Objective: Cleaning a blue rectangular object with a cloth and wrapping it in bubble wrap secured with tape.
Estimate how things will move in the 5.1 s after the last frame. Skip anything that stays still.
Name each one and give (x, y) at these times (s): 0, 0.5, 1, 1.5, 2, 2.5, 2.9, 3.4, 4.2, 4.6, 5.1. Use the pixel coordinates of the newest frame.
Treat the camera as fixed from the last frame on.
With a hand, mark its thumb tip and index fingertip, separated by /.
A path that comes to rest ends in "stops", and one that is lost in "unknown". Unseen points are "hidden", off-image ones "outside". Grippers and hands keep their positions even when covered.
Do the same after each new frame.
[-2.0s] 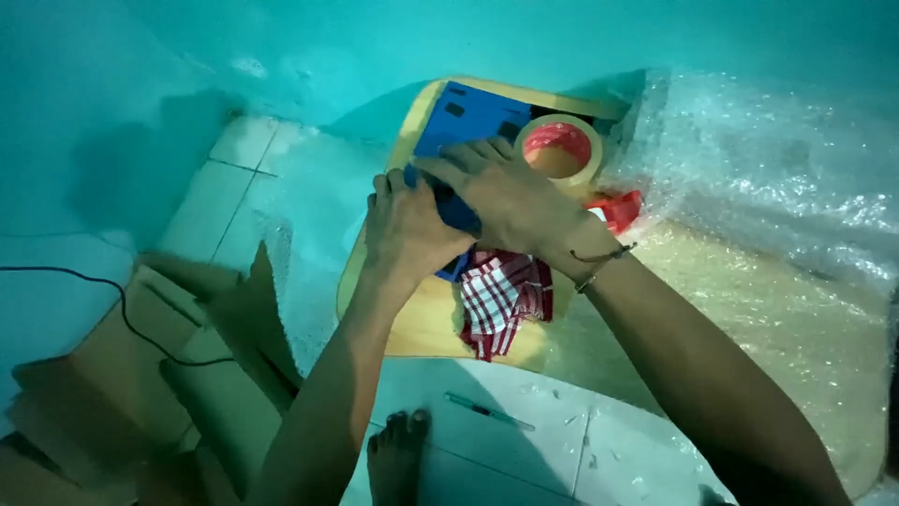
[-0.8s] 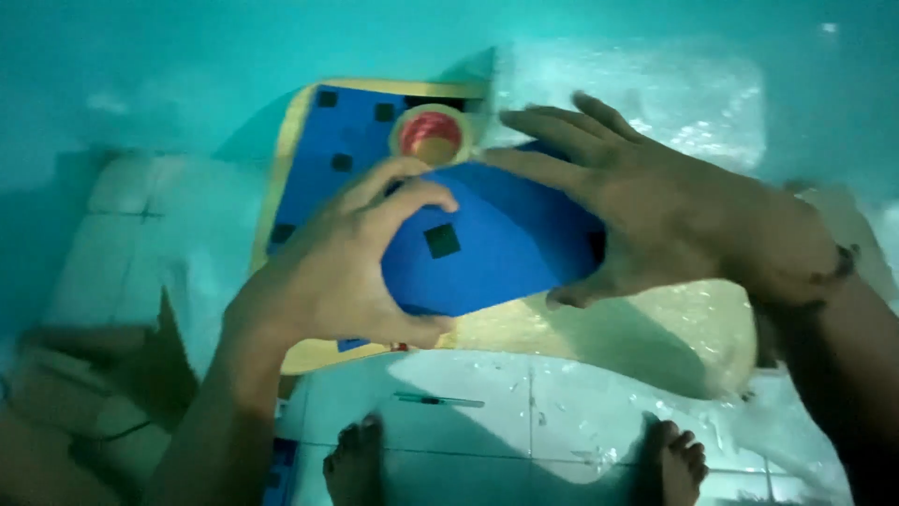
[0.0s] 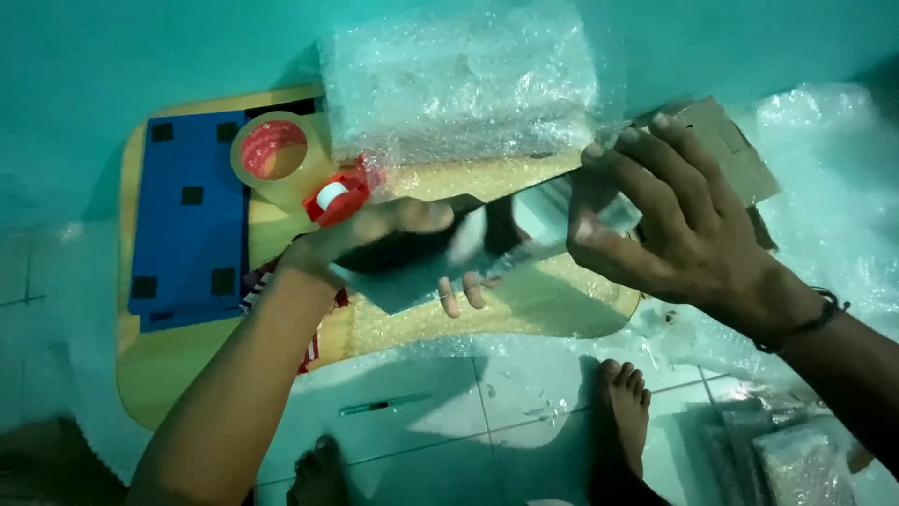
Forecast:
rectangular mirror with blue backing: (480, 242) (508, 258) (505, 268) (492, 268) (485, 273) (490, 273) (502, 276) (496, 275) (490, 278) stops
red and white plaid cloth: (288, 302) (288, 302) (288, 302) (288, 302) (288, 302) (288, 302) (288, 302) (300, 295) (520, 262) (598, 238) (582, 293)
left hand: (438, 221)/(503, 234) (443, 323)/(416, 144) (445, 336)/(466, 215) (438, 338)/(458, 234) (435, 337)/(457, 236) (433, 334)/(452, 227) (423, 321)/(433, 229) (293, 333)/(325, 286) (479, 299)/(509, 278) (555, 260)/(585, 253) (527, 314)/(561, 319)
right hand: (564, 215)/(570, 227) (598, 320)/(593, 178) (578, 333)/(552, 198) (560, 324)/(534, 202) (566, 335)/(528, 220) (573, 343)/(533, 222) (582, 345)/(541, 224) (608, 336)/(580, 209) (613, 330)/(584, 212) (608, 332)/(589, 199) (613, 329)/(581, 205)

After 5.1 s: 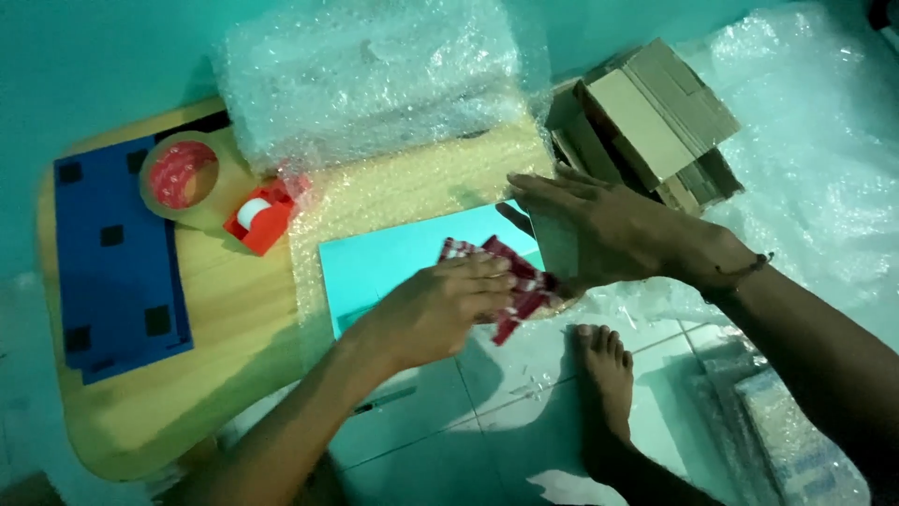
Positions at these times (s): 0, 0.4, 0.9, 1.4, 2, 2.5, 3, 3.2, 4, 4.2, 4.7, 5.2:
red and white plaid cloth: (499, 284) (396, 311) (359, 252) (459, 221) (520, 263) (532, 236) (480, 299) (446, 310) (352, 322) (351, 295) (364, 259) (445, 238)
left hand: (475, 301)/(511, 301) (367, 329)/(402, 331) (323, 284)/(354, 258) (460, 246)/(471, 235) (505, 295)/(526, 281) (508, 259)/(531, 258) (443, 330)/(480, 322) (414, 338)/(447, 331) (319, 344)/(345, 339) (313, 313)/(350, 296) (361, 280)/(374, 260) (442, 258)/(463, 240)

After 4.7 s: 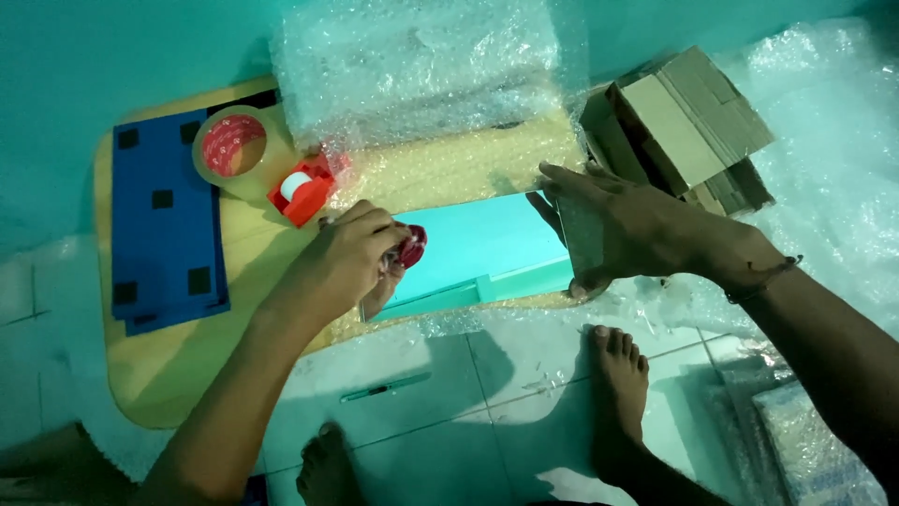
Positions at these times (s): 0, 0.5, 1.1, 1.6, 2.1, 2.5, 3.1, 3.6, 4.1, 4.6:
red and white plaid cloth: (395, 243) (473, 227) (528, 213) (548, 272) (541, 252) (490, 239) (464, 228) (496, 207) (520, 207) (539, 235)
left hand: (390, 263)/(404, 245) (469, 246)/(490, 230) (533, 227)/(540, 216) (550, 289)/(555, 286) (542, 265)/(556, 251) (494, 252)/(499, 239) (463, 243)/(473, 243) (502, 217)/(508, 207) (529, 214)/(533, 203) (556, 247)/(557, 247)
right hand: (591, 290)/(543, 173) (593, 301)/(545, 175) (590, 294)/(550, 173) (596, 288)/(549, 177) (583, 301)/(548, 174) (583, 295)/(545, 181) (582, 303)/(544, 177) (581, 304)/(545, 176) (574, 303)/(550, 179) (585, 295)/(549, 174)

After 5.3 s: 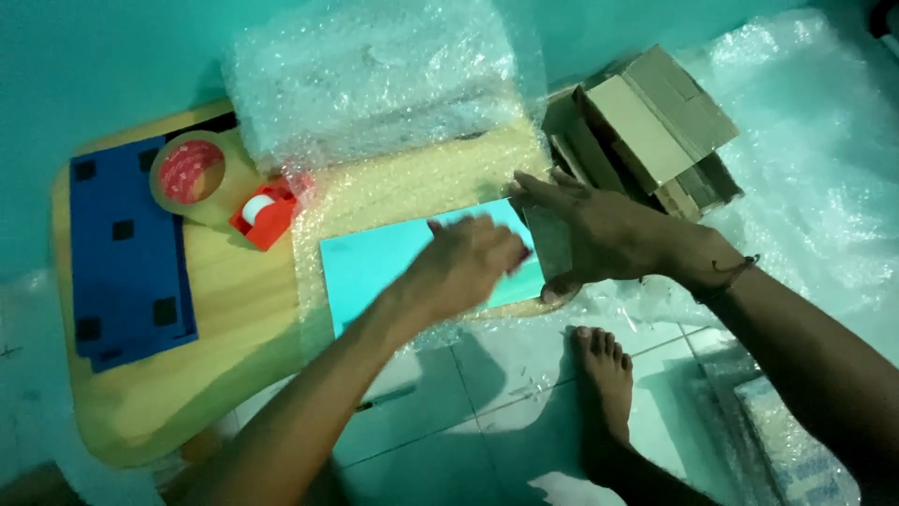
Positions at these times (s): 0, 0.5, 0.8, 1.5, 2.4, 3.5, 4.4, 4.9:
red and white plaid cloth: (500, 250) (490, 291) (440, 214) (357, 296) (394, 323) (404, 306) (524, 267) (502, 214)
left hand: (502, 259)/(512, 267) (484, 304)/(496, 302) (440, 226)/(448, 218) (361, 330)/(378, 284) (364, 340)/(373, 342) (393, 309)/(398, 315) (526, 252)/(547, 259) (518, 216)/(539, 179)
right hand: (559, 304)/(514, 181) (559, 299)/(516, 185) (555, 306)/(517, 182) (555, 303)/(517, 181) (550, 309)/(517, 184) (549, 297)/(514, 185) (550, 285)/(515, 176) (541, 303)/(520, 158)

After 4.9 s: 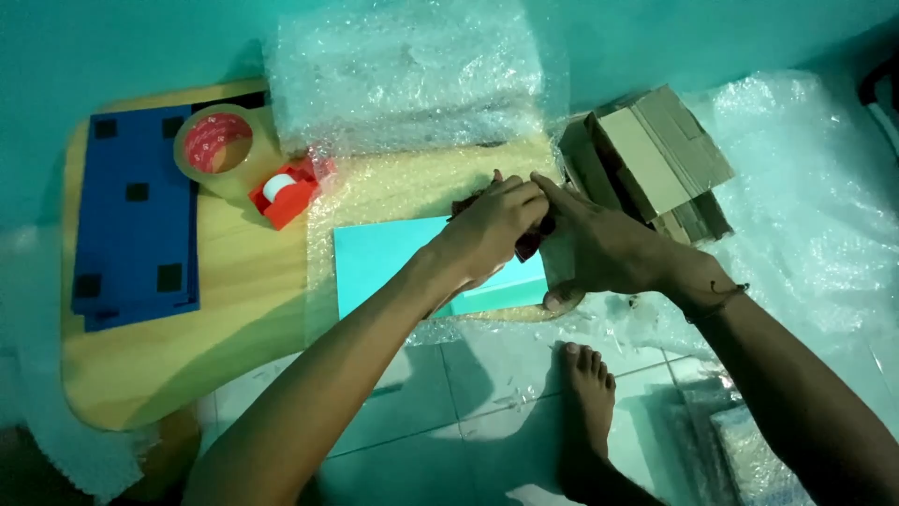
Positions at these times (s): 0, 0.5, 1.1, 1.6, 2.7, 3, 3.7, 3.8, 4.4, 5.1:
red and white plaid cloth: (517, 225) (464, 239) (418, 255) (396, 290) (533, 275) (513, 277) (523, 290) (518, 290) (481, 264) (413, 310)
left hand: (532, 229)/(556, 196) (451, 246)/(471, 237) (417, 259)/(413, 266) (398, 301)/(399, 307) (553, 278)/(556, 255) (529, 300)/(537, 271) (528, 311)/(550, 292) (522, 307)/(544, 294) (480, 279)/(493, 266) (407, 330)/(431, 316)
right hand: (551, 313)/(542, 173) (542, 313)/(529, 177) (551, 308)/(523, 184) (550, 303)/(527, 182) (573, 301)/(549, 171) (565, 301)/(540, 177) (552, 301)/(531, 173) (552, 300)/(533, 175) (553, 311)/(533, 179) (556, 309)/(530, 177)

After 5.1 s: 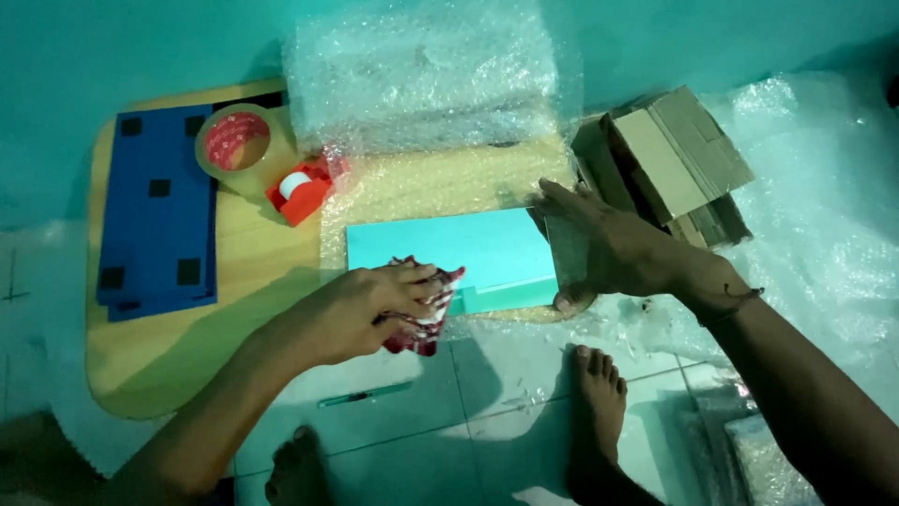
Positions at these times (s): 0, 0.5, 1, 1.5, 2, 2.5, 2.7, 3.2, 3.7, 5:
red and white plaid cloth: (420, 305) (365, 271) (417, 246) (516, 241) (519, 304) (401, 319) (370, 299) (394, 257) (443, 246) (439, 278)
left hand: (414, 324)/(437, 311) (353, 285)/(377, 273) (411, 268)/(434, 242) (511, 240)/(537, 229) (505, 313)/(531, 309) (381, 315)/(416, 325) (349, 296)/(381, 300) (384, 258)/(405, 254) (439, 272)/(454, 228) (450, 296)/(452, 277)
right hand: (562, 306)/(538, 175) (571, 301)/(539, 177) (559, 306)/(537, 178) (562, 311)/(537, 184) (556, 300)/(537, 179) (556, 305)/(535, 178) (550, 307)/(535, 175) (560, 306)/(536, 184) (555, 301)/(530, 180) (553, 332)/(560, 270)

